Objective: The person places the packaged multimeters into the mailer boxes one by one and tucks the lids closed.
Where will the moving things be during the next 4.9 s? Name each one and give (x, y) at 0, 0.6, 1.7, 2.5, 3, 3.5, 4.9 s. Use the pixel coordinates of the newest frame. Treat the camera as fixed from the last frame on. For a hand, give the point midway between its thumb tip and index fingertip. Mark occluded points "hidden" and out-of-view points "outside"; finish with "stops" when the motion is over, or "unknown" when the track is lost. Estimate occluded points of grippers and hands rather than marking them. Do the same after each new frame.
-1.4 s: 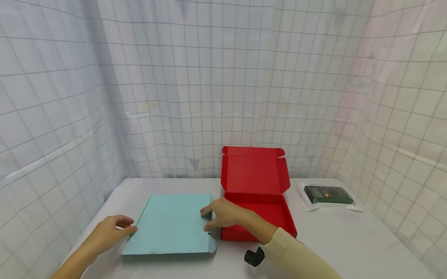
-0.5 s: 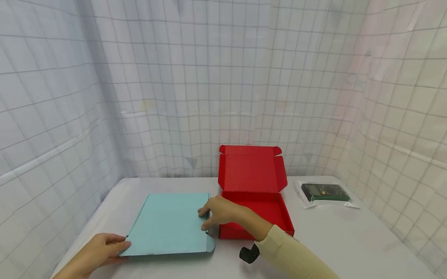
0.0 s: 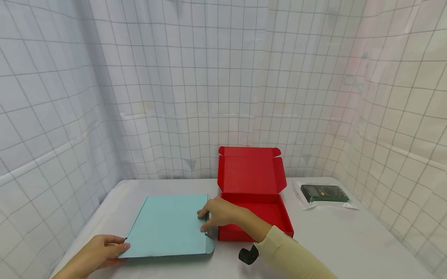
right hand: (192, 224) (192, 224) (193, 223) (198, 235) (201, 246) (198, 247) (197, 239)

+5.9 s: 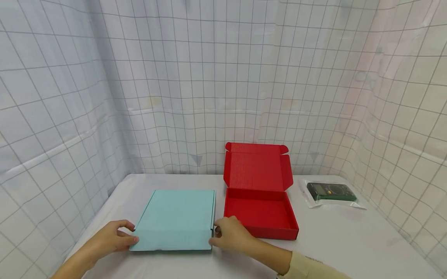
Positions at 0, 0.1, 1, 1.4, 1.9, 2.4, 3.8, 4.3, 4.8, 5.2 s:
light blue mailer box: (177, 220) (178, 220) (178, 220) (178, 219) (178, 218) (178, 218) (178, 215) (178, 202) (177, 195) (177, 194)
left hand: (132, 234) (132, 234) (137, 231) (138, 232) (139, 232) (139, 231) (140, 228) (142, 214) (142, 204) (143, 203)
right hand: (203, 237) (203, 236) (197, 234) (196, 234) (196, 232) (197, 233) (196, 231) (194, 216) (193, 204) (193, 202)

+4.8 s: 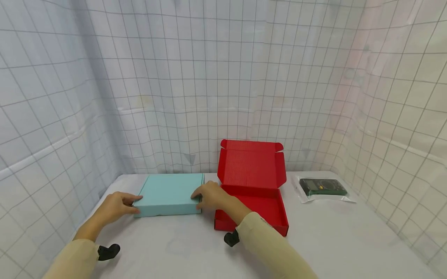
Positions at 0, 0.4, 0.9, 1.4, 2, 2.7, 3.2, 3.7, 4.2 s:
left hand: (135, 205) (135, 204) (134, 201) (147, 184) (168, 179) (179, 179) (188, 180) (196, 184) (203, 189)
right hand: (186, 203) (187, 202) (189, 197) (198, 190) (214, 183) (228, 179) (238, 177) (248, 176) (260, 173)

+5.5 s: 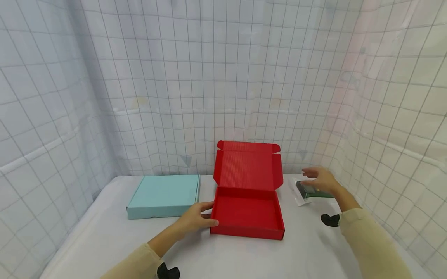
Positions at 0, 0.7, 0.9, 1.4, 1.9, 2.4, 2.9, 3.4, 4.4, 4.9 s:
green multimeter in plastic bag: (319, 190) (319, 189) (319, 190) (319, 191) (320, 193) (321, 188) (328, 186) (326, 182) (296, 181) (283, 185)
right hand: (294, 176) (304, 186) (305, 189) (304, 192) (307, 191) (307, 186) (312, 183) (308, 178) (280, 181) (267, 184)

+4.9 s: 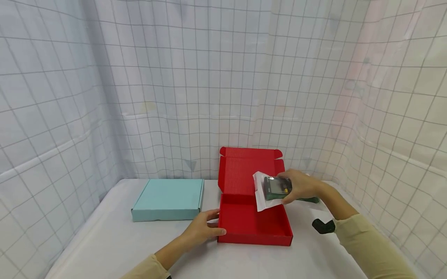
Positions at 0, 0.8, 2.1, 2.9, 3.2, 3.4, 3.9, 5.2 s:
green multimeter in plastic bag: (287, 190) (270, 202) (255, 209) (250, 215) (251, 216) (254, 218) stops
right hand: (271, 190) (254, 202) (237, 210) (231, 214) (234, 216) (236, 217) (240, 218) (246, 211)

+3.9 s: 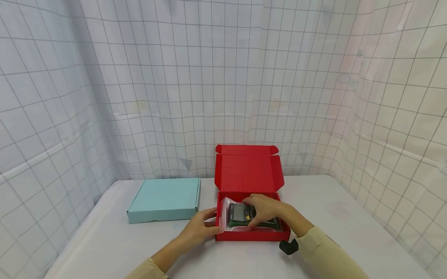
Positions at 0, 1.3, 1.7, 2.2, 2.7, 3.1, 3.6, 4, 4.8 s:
left hand: (214, 218) (214, 217) (211, 203) (206, 186) (203, 176) (205, 168) (209, 169) (212, 170) (214, 171)
right hand: (237, 216) (243, 208) (245, 199) (251, 186) (262, 175) (271, 167) (273, 168) (268, 171) (266, 171)

